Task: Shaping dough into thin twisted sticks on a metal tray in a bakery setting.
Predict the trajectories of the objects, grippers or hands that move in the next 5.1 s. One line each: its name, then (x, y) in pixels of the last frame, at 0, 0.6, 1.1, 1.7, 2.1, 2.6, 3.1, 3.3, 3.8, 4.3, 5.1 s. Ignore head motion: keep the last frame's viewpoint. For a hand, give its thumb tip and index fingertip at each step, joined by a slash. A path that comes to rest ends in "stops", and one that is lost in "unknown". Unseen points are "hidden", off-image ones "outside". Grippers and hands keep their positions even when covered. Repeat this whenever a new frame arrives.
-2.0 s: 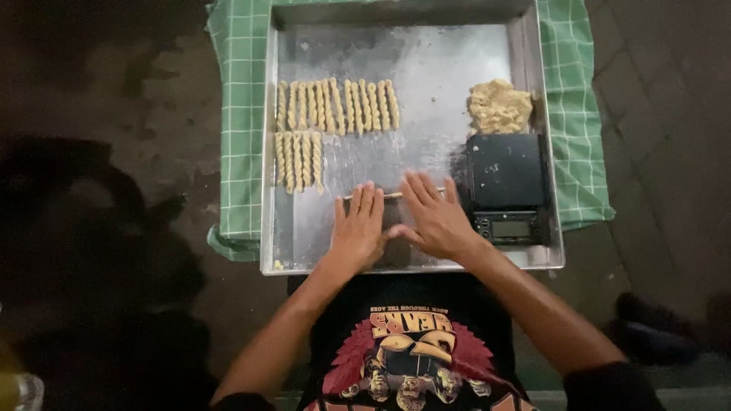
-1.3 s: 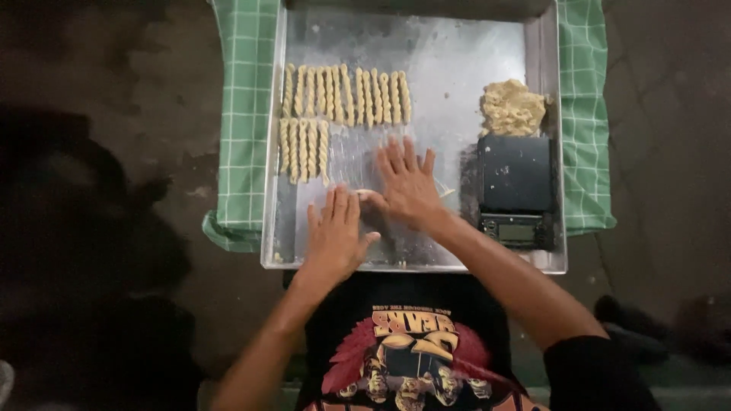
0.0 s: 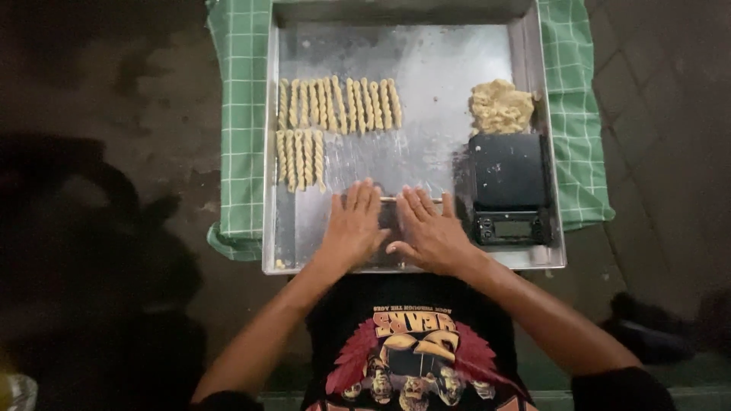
thin dough strand: (389, 199) (395, 194) (396, 188) (397, 182) (400, 185) (400, 180) stops
left hand: (387, 232)/(378, 189) (392, 237)/(374, 190) (391, 231)/(372, 186) (395, 223)/(388, 177) (394, 228)/(372, 186) (400, 236)/(394, 192) (400, 226)/(379, 182) (389, 226)/(369, 182) (384, 221)/(368, 188) (390, 228)/(372, 199) (389, 227)/(373, 198)
right hand: (387, 247)/(397, 199) (389, 245)/(400, 197) (406, 241)/(423, 195) (386, 222)/(402, 175) (413, 232)/(432, 188) (390, 244)/(397, 197) (398, 233)/(412, 186) (414, 236)/(429, 195) (418, 234)/(433, 199) (412, 258)/(417, 242) (414, 251)/(422, 244)

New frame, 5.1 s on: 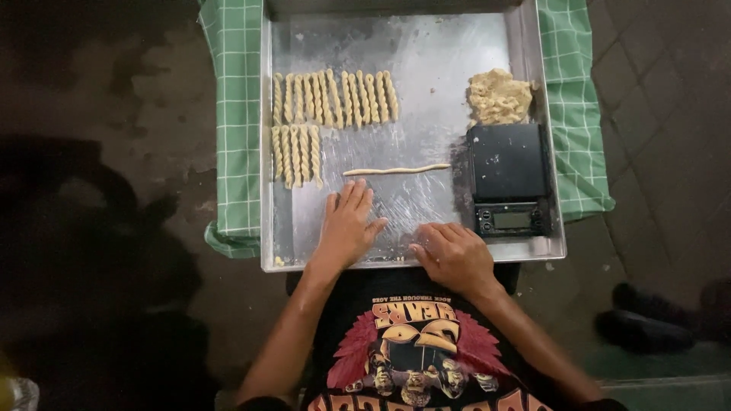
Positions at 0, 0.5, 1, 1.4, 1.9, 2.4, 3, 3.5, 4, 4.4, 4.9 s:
thin dough strand: (397, 170) (397, 172) (398, 165) (392, 183) (389, 181) (393, 184) (396, 186) (396, 190) (397, 196) stops
left hand: (388, 222)/(370, 193) (392, 177)/(377, 148) (413, 214)/(392, 169) (392, 217)/(377, 169) (395, 214)/(374, 170) (378, 219)/(356, 180) (356, 204)/(351, 207) (388, 222)/(388, 223) (395, 185)/(385, 187) (390, 180)/(392, 181) (390, 189)/(387, 185)
right hand: (413, 245)/(420, 239) (410, 165)/(414, 135) (397, 165)/(413, 132) (382, 217)/(400, 173) (387, 217)/(399, 177) (412, 214)/(423, 179) (442, 191)/(445, 188) (419, 207)/(414, 204) (409, 191)/(404, 182) stops

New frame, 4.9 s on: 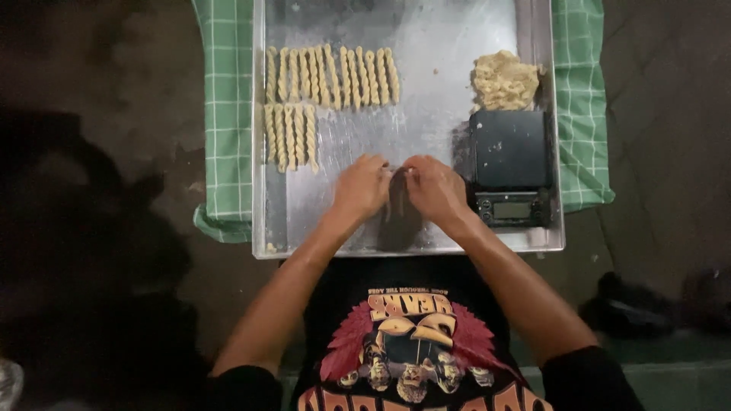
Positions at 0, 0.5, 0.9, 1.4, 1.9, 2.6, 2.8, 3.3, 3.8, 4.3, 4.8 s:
left hand: (389, 175)/(386, 171) (397, 165)/(391, 164) (390, 164)/(392, 159) (382, 158)/(387, 155) (401, 190)/(395, 190) (391, 184)/(389, 175) (383, 187)/(381, 180) (380, 189)/(377, 184) (388, 194)/(385, 188) (394, 190)/(385, 201) (388, 170)/(385, 179)
right hand: (409, 175)/(405, 167) (409, 211)/(404, 192) (404, 213)/(399, 197) (398, 221)/(398, 202) (406, 212)/(400, 192) (408, 172)/(404, 160) (404, 166)/(402, 162) (403, 174)/(404, 169) (408, 202)/(412, 200) (421, 192)/(421, 193) (418, 196)/(419, 195)

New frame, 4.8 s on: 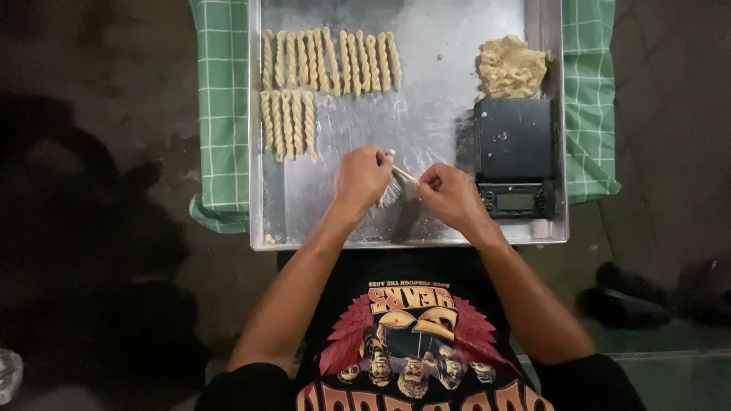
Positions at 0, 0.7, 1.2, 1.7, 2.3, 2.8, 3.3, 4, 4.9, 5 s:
thin dough strand: (395, 170) (384, 171) (380, 173) (380, 173) (395, 175) stops
left hand: (389, 161)/(385, 171) (385, 172)/(385, 165) (376, 182)/(374, 167) (374, 191)/(369, 176) (389, 177)/(391, 182) (384, 179)/(382, 186) (383, 194)/(374, 196) (390, 192)/(393, 194) (383, 187)/(382, 184) (382, 189)/(379, 185)
right hand: (419, 188)/(420, 187) (409, 174)/(403, 164) (390, 151)/(389, 149) (394, 208)/(395, 194) (402, 183)/(404, 178) (397, 212)/(394, 185) (409, 197)/(407, 183) (405, 192)/(405, 182) (392, 200)/(394, 176) (396, 202)/(400, 178)

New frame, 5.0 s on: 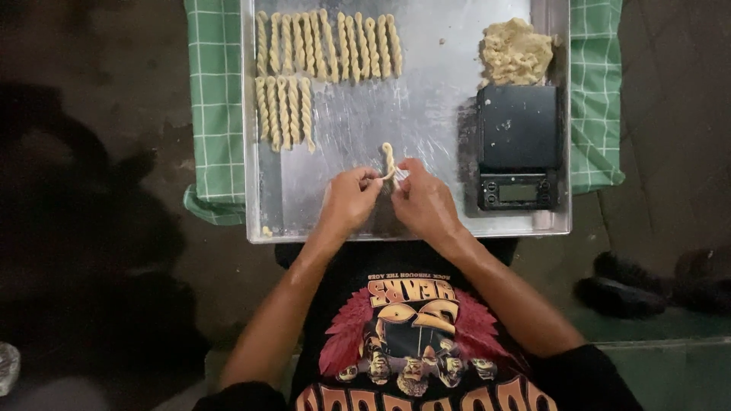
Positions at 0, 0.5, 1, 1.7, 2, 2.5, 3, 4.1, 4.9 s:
left hand: (382, 180)/(379, 176) (394, 196)/(395, 193) (394, 189)/(395, 192) (392, 195)/(386, 201) (393, 194)/(394, 194) (393, 190)/(394, 195) (395, 199)/(391, 198) (395, 198)/(394, 203) (386, 209)/(381, 201)
right hand: (396, 193)/(401, 169) (405, 193)/(408, 176) (405, 194)/(400, 174) (404, 200)/(406, 177) (409, 195)/(409, 176) (409, 199)/(406, 175) (407, 199)/(404, 178) (406, 202)/(403, 181) (383, 149)/(386, 147)

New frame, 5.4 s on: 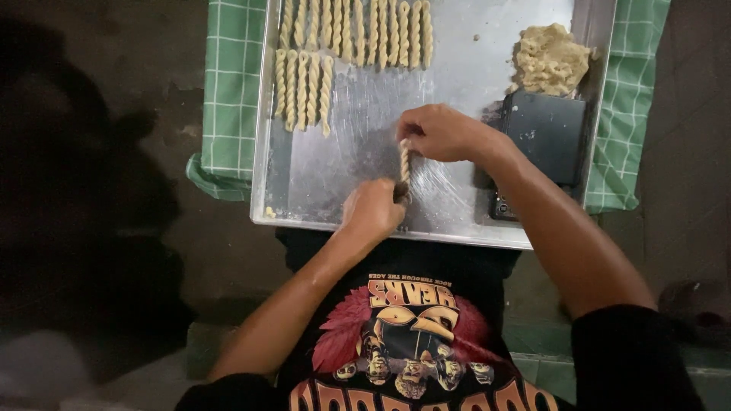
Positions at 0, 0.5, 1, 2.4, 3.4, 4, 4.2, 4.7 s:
left hand: (399, 205)/(394, 197) (402, 206)/(396, 200) (402, 202)/(395, 200) (406, 200)/(402, 200) (398, 202)/(402, 196) (404, 195)/(401, 203) (402, 193)/(399, 201) (405, 204)/(409, 198)
right hand: (408, 143)/(402, 143) (414, 145)/(407, 145) (412, 138)/(409, 132) (431, 178)/(424, 167) (414, 201)/(417, 199) (413, 198)/(415, 198) (412, 201)/(416, 198) (419, 203)/(415, 203)

